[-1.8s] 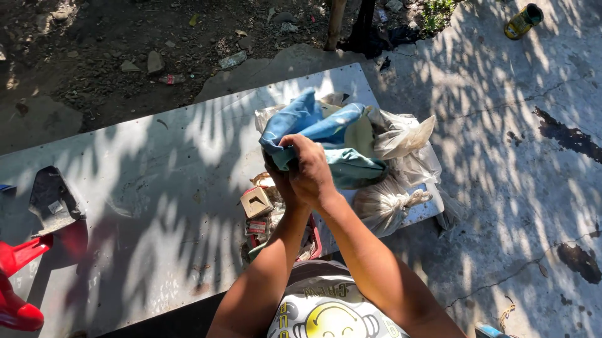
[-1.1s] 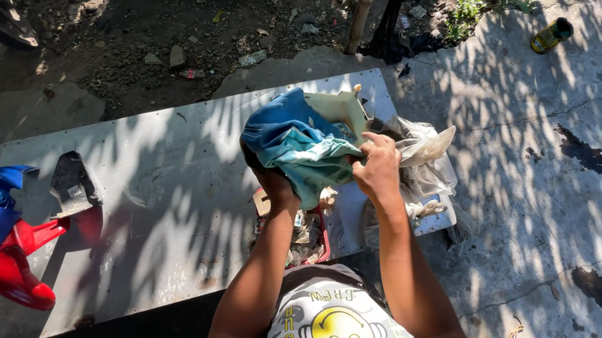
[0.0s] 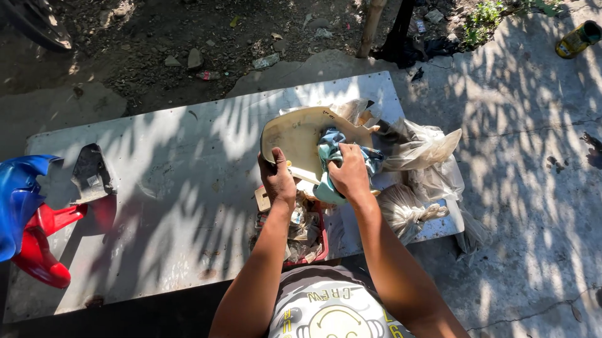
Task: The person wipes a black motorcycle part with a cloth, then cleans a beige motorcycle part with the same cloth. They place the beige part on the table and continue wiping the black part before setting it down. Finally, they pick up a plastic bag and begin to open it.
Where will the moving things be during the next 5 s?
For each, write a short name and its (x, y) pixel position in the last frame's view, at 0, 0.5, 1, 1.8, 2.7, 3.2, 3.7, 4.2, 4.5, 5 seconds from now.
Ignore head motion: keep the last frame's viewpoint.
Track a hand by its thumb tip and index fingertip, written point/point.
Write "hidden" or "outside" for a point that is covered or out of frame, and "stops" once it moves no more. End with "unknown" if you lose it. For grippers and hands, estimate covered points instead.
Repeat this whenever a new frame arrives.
blue-green cloth: (337, 160) (323, 177) (307, 177) (294, 171) (277, 166) (281, 198) (278, 191) (293, 183) (278, 180) (297, 175)
black motorcycle side cover with beige inside: (315, 146) (366, 182) (355, 194) (286, 168) (306, 203) (309, 193) (312, 177) (283, 157) (315, 179) (287, 175)
left hand: (275, 147)/(268, 145) (298, 158)/(304, 143) (283, 153)/(289, 138) (260, 141)/(260, 127) (252, 137)/(265, 127) (258, 133)/(278, 130) (249, 129)/(268, 129) (202, 135)/(219, 125) (233, 157)/(250, 147) (224, 170)/(236, 163)
right hand: (332, 165)/(337, 146) (326, 170)/(329, 155) (304, 162)/(309, 154) (305, 150)/(306, 148) (296, 153)/(294, 144) (298, 179)/(305, 173) (283, 181)/(285, 174) (322, 167)/(321, 166) (284, 155)/(286, 150) (317, 155)/(316, 135)

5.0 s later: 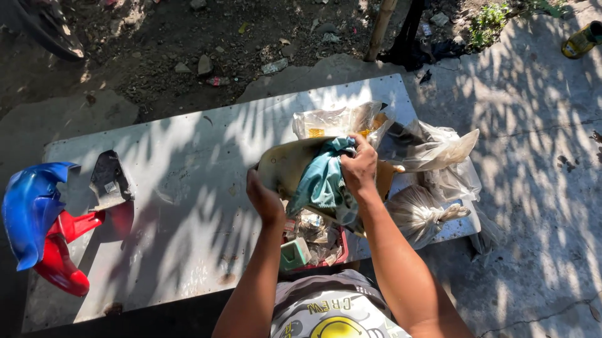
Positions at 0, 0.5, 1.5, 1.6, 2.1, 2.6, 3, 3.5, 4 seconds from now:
blue-green cloth: (325, 177) (325, 192) (320, 170) (336, 148) (320, 172) (312, 195) (311, 195) (342, 163) (323, 161)
black motorcycle side cover with beige inside: (315, 177) (362, 169) (348, 158) (343, 178) (350, 153) (349, 158) (346, 159) (327, 173) (322, 182)
left hand: (254, 173)/(264, 166) (311, 168)/(318, 173) (300, 164)/(308, 170) (306, 164)/(314, 174) (304, 148)/(312, 166) (304, 155)/(310, 159) (303, 153)/(308, 159) (296, 163)/(300, 158) (279, 166)/(287, 161)
right hand: (345, 157)/(343, 137) (333, 171)/(326, 131) (336, 169)/(330, 154) (356, 154)/(351, 133) (329, 176)/(322, 153) (323, 194)/(309, 173) (320, 199)/(311, 184) (356, 169)/(371, 174) (347, 166)/(354, 153)

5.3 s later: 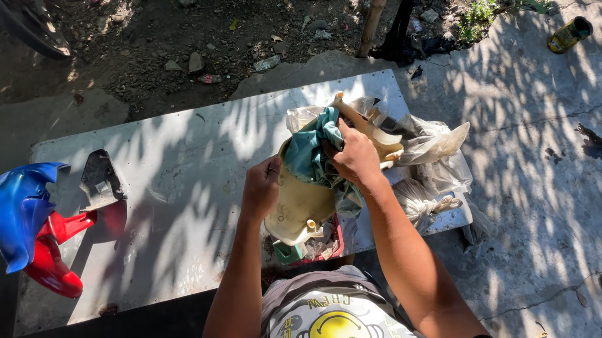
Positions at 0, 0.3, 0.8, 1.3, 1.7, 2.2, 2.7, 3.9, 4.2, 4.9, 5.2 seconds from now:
blue-green cloth: (313, 150) (294, 174) (310, 159) (303, 181) (352, 177) (302, 173) (300, 179) (298, 167) (300, 181) (308, 182) (303, 181)
black motorcycle side cover with beige inside: (318, 178) (326, 148) (326, 168) (329, 138) (315, 173) (349, 173) (340, 163) (350, 174) (351, 170) (338, 159) (339, 159)
left hand: (273, 158)/(285, 159) (267, 151)/(279, 150) (284, 165)/(291, 157) (290, 178)/(295, 150) (272, 161)/(272, 158) (283, 162)/(283, 150) (275, 165)/(270, 145) (284, 166)/(283, 140) (286, 164)/(276, 142) (279, 163)/(269, 140) (277, 165)/(269, 141)
right hand: (329, 143)/(336, 119) (312, 174)/(298, 145) (310, 121)/(316, 132) (297, 165)/(306, 164) (316, 219)/(314, 207) (298, 159)/(301, 145) (315, 174)/(295, 152) (293, 164)/(302, 157) (306, 176)/(308, 166) (320, 181)/(312, 157) (305, 164)/(302, 154)

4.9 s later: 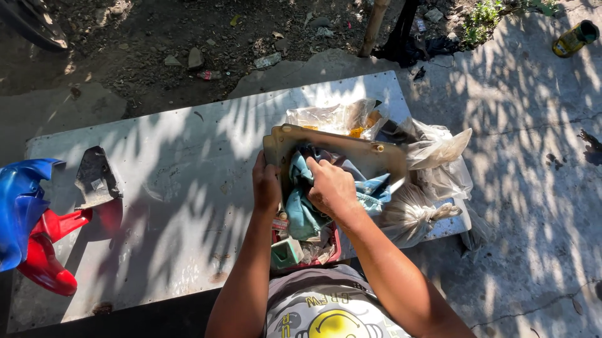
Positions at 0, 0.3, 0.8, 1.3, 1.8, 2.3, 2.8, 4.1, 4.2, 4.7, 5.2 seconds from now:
blue-green cloth: (306, 190) (300, 188) (277, 181) (258, 179) (291, 164) (301, 155) (346, 161) (289, 171) (308, 164) (291, 169) (301, 170)
black motorcycle side cover with beige inside: (337, 167) (338, 167) (320, 166) (290, 169) (284, 167) (319, 165) (353, 167) (330, 174) (320, 174) (330, 169) (333, 174)
left hand: (276, 170)/(267, 145) (274, 173)/(267, 147) (253, 171)/(249, 142) (232, 172)/(230, 144) (230, 173)/(224, 145) (259, 174)/(248, 146) (290, 178)/(282, 154) (263, 180)/(252, 159) (251, 183)/(246, 163) (264, 177)/(254, 152) (262, 177)/(258, 153)
right hand: (317, 188)/(310, 163) (303, 171)/(300, 161) (278, 170)/(270, 152) (258, 168)/(260, 149) (256, 196)/(255, 167) (282, 199)/(259, 177) (338, 194)/(316, 173) (305, 210)/(275, 163) (326, 184)/(317, 152) (306, 189)/(293, 160) (310, 216)/(280, 171)

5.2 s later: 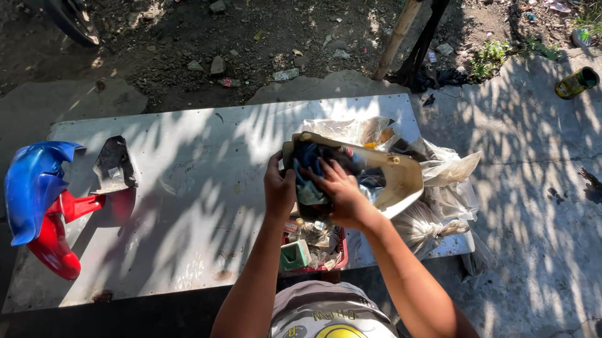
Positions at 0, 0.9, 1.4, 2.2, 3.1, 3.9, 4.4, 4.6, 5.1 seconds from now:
blue-green cloth: (325, 171) (320, 160) (372, 145) (418, 135) (355, 147) (351, 163) (377, 144) (338, 163) (330, 168)
black motorcycle side cover with beige inside: (356, 177) (355, 166) (338, 169) (321, 169) (343, 212) (337, 212) (334, 189) (329, 181) (330, 179)
left hand: (289, 173)/(286, 151) (297, 164)/(285, 144) (285, 168)/(276, 148) (257, 164)/(248, 145) (306, 199)/(307, 191) (321, 195)/(329, 195) (296, 186)/(324, 172) (311, 162)/(332, 171) (288, 159)/(309, 168)
right hand: (328, 216)/(305, 170) (319, 200)/(309, 185) (368, 184)/(369, 172) (398, 152)/(408, 146) (370, 159)/(362, 155) (333, 156)/(347, 169) (368, 154)/(378, 145) (325, 186)/(340, 171) (325, 191)/(352, 154)

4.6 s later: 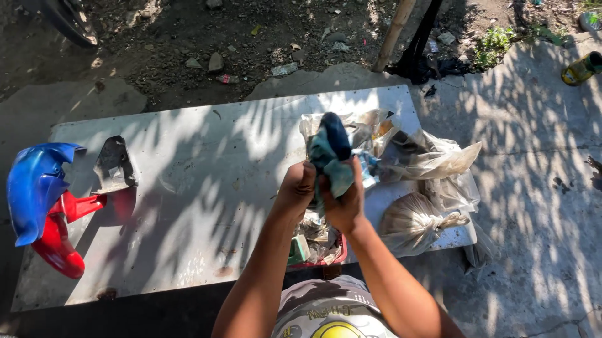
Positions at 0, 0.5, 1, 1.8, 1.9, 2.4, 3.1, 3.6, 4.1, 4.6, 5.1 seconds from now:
blue-green cloth: (333, 155) (325, 160) (379, 141) (407, 154) (404, 155) (364, 145) (348, 150) (332, 157) (355, 146) (350, 155) (352, 155)
black motorcycle side cover with beige inside: (325, 174) (327, 171) (327, 173) (332, 172) (331, 175) (316, 194) (309, 177) (308, 185) (318, 195) (314, 198) (317, 203)
left hand: (306, 154)/(328, 163) (284, 152)/(306, 162) (272, 152)/(309, 155) (285, 191)/(288, 171) (275, 198)/(277, 174) (307, 161)/(309, 187) (292, 146)/(305, 165) (293, 144)/(305, 167) (301, 147)/(305, 174) (300, 149)/(305, 175) (309, 154)/(312, 181)
right hand: (321, 178)/(335, 164) (320, 184)/(346, 146) (367, 152)/(382, 136) (406, 146)/(399, 152) (400, 151)/(394, 157) (347, 142)/(354, 149) (333, 164)/(339, 152) (324, 182)/(338, 174) (334, 147)/(342, 147) (331, 171)/(340, 152) (330, 172)/(343, 146)

